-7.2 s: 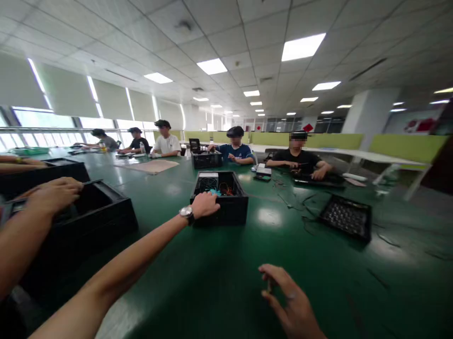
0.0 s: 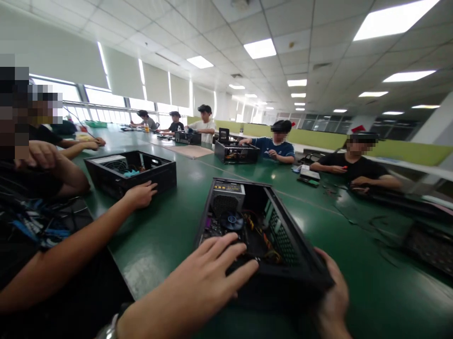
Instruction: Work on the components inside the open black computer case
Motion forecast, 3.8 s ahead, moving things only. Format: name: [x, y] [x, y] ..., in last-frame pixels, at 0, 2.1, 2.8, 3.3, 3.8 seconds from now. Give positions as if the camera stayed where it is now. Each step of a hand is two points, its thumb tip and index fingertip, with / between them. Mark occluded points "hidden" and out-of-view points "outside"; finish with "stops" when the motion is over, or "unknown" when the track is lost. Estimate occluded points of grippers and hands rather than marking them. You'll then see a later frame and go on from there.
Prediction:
black computer case with dark round fan: [256, 241] [151, 187] stops
left hand: [242, 298]/[264, 269] [280, 276]/[290, 276] stops

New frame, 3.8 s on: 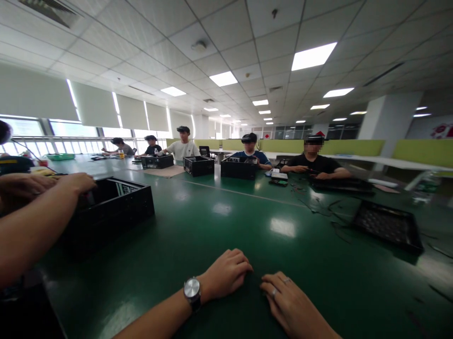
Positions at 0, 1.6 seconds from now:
black computer case with wide drive bay: [239, 169] [266, 275]
left hand: [244, 274]/[253, 272] [282, 297]/[251, 301]
right hand: [272, 292]/[259, 289] outside/[392, 310]

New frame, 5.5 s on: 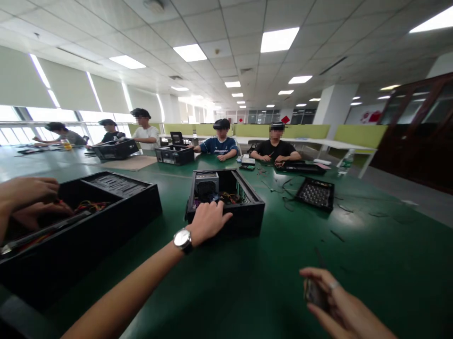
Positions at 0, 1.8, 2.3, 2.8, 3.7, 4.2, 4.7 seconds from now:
black computer case with teal fan: hidden hidden hidden [186, 154] [186, 154] [222, 175] [215, 266]
black computer case with dark round fan: [225, 201] [216, 264] [170, 268] [143, 212] [82, 210] stops
small flat dark tool: [316, 294] [249, 234] hidden hidden [261, 276] [260, 287] [262, 247]
left hand: [232, 214]/[222, 210] [217, 234]/[230, 222] [231, 333]/[261, 287] [165, 229]/[183, 214] [219, 196]/[221, 184] [220, 181]/[217, 176] [220, 264]/[232, 247]
right hand: [306, 293]/[296, 269] [256, 238]/[237, 225] unknown

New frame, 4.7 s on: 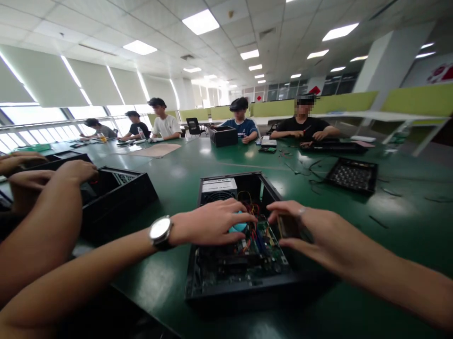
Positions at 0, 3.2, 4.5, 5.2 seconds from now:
black computer case with teal fan: [244, 240] [108, 203] stops
black computer case with dark round fan: [224, 136] [224, 136] [242, 157] [250, 197]
small flat dark tool: [290, 227] hidden [314, 256] [415, 261]
left hand: [247, 240]/[257, 226] [236, 228]/[239, 215] [241, 162]/[239, 155] [253, 212]/[240, 208]
right hand: [282, 240]/[267, 211] [220, 229]/[217, 217] [310, 255]/[297, 241] [406, 258]/[378, 241]

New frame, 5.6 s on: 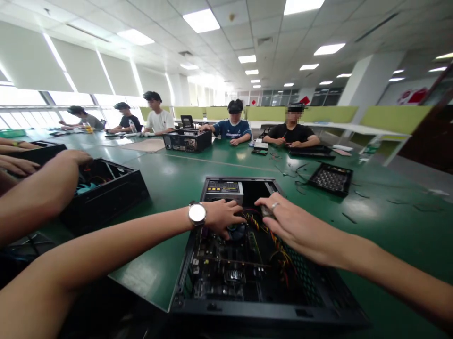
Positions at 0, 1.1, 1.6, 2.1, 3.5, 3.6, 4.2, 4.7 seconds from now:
black computer case with dark round fan: [251, 252] [246, 253] [204, 243] [182, 191] [154, 164] stops
small flat dark tool: [268, 212] hidden hidden hidden [248, 218] stops
left hand: [232, 238]/[250, 222] [219, 229]/[240, 221] [230, 305]/[262, 283] [174, 217]/[192, 201] [224, 219]/[233, 215] [224, 220]/[233, 216] [224, 227]/[234, 222] [225, 232]/[236, 225]
right hand: [266, 217]/[253, 208] [232, 217]/[233, 211] unknown

